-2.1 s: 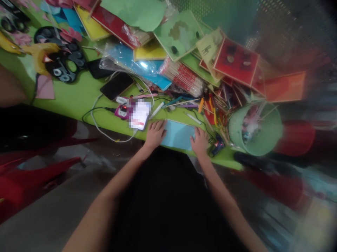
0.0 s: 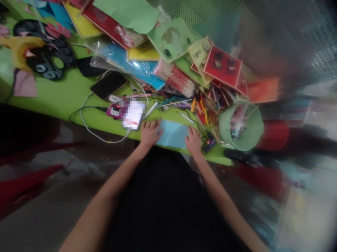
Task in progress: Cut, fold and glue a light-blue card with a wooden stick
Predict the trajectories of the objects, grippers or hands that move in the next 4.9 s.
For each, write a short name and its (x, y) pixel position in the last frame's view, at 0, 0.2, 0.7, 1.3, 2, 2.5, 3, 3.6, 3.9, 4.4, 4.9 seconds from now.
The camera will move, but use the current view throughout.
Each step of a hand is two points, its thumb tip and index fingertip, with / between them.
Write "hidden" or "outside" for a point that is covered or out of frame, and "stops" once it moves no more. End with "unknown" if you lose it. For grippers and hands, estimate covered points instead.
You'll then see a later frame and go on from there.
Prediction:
left hand: (162, 129)/(160, 119) (163, 129)/(161, 119) (162, 129)/(160, 119) (162, 128)/(160, 119) (162, 128)/(162, 119) (162, 128)/(162, 119) (162, 128)/(162, 120) (161, 128)/(160, 119) (161, 127)/(159, 119) (161, 127)/(161, 119) (157, 132)/(159, 126)
right hand: (186, 135)/(188, 126) (186, 135)/(188, 126) (185, 135)/(187, 126) (171, 132)/(172, 122) (171, 133)/(173, 122) (176, 133)/(178, 124) (183, 135)/(185, 126) (178, 135)/(180, 125) (178, 133)/(179, 124) (167, 132)/(167, 122) (177, 140)/(179, 130)

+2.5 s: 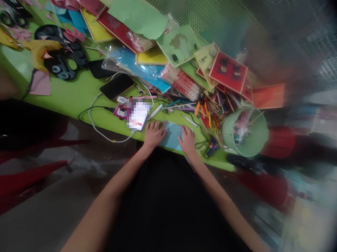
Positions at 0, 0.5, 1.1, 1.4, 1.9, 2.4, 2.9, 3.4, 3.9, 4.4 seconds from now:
left hand: (166, 130)/(166, 121) (165, 130)/(166, 122) (165, 129)/(164, 121) (164, 129)/(164, 121) (164, 129)/(165, 121) (161, 133)/(162, 128) (163, 147)/(164, 144) (172, 130)/(176, 122) stops
right hand: (179, 136)/(181, 126) (186, 138)/(188, 129) (181, 138)/(183, 128) (181, 136)/(182, 126) (171, 134)/(171, 124) (180, 143)/(182, 133) (174, 135)/(173, 125) (181, 139)/(182, 129) (178, 144)/(179, 134) (178, 145)/(179, 134)

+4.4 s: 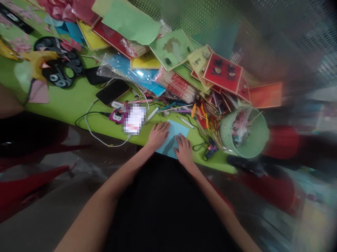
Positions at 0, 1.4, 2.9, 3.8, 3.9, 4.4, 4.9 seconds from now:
left hand: (168, 132)/(171, 124) (162, 131)/(165, 126) (163, 130)/(162, 124) (160, 136)/(161, 131) (160, 140)/(162, 134) (165, 148)/(166, 136) (167, 145)/(167, 132)
right hand: (175, 147)/(176, 136) (172, 133)/(170, 123) (168, 134)/(167, 124) (177, 135)/(180, 125) (178, 135)/(181, 125) (180, 143)/(184, 135) (181, 147)/(185, 137)

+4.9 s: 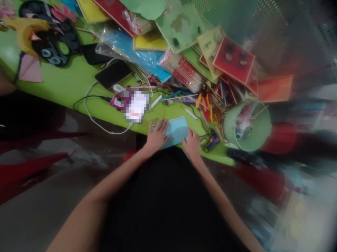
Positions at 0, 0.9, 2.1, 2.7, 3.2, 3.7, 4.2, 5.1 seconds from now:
left hand: (169, 135)/(169, 122) (165, 129)/(163, 116) (166, 127)/(165, 116) (167, 128)/(165, 117) (170, 127)/(170, 117) stops
right hand: (183, 138)/(188, 128) (179, 130)/(180, 119) (175, 129)/(177, 118) (176, 130)/(179, 118) (176, 130)/(180, 119) stops

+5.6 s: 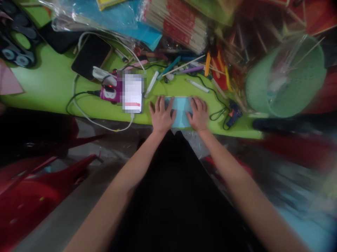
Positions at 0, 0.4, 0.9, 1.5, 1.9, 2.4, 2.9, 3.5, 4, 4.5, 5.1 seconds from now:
left hand: (177, 110)/(173, 98) (176, 110)/(173, 98) (176, 110)/(172, 98) (176, 110)/(172, 97) (176, 110)/(173, 98) (177, 111)/(174, 98) (177, 110)/(174, 98) (176, 110)/(173, 98) (173, 109)/(170, 98) (170, 113)/(165, 102) (176, 119)/(172, 111)
right hand: (187, 111)/(190, 97) (187, 111)/(190, 97) (186, 111)/(190, 97) (186, 111)/(190, 98) (186, 111)/(190, 97) (186, 111)/(189, 98) (186, 111)/(189, 98) (186, 112)/(188, 98) (188, 111)/(191, 98) (192, 118)/(190, 106) (186, 110)/(184, 96)

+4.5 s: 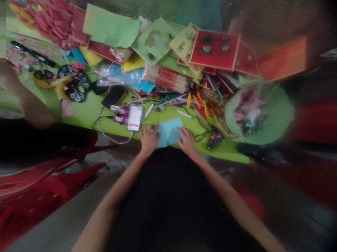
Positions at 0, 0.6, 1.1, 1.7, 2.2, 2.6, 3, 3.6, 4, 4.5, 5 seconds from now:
left hand: (159, 133)/(158, 125) (164, 138)/(163, 131) (169, 128)/(169, 118) (162, 134)/(163, 124) (164, 135)/(163, 125) (168, 129)/(166, 118) (169, 125)/(168, 115) (163, 136)/(163, 124) (159, 143)/(160, 132) (163, 130)/(164, 119) (154, 123)/(158, 115)
right hand: (178, 138)/(178, 128) (174, 131)/(173, 121) (175, 131)/(172, 120) (172, 130)/(173, 120) (172, 131)/(173, 120) (172, 131)/(173, 120) (173, 130)/(173, 120) (172, 131)/(173, 120) (172, 131)/(173, 120) (172, 130)/(173, 120) (172, 141)/(172, 131)

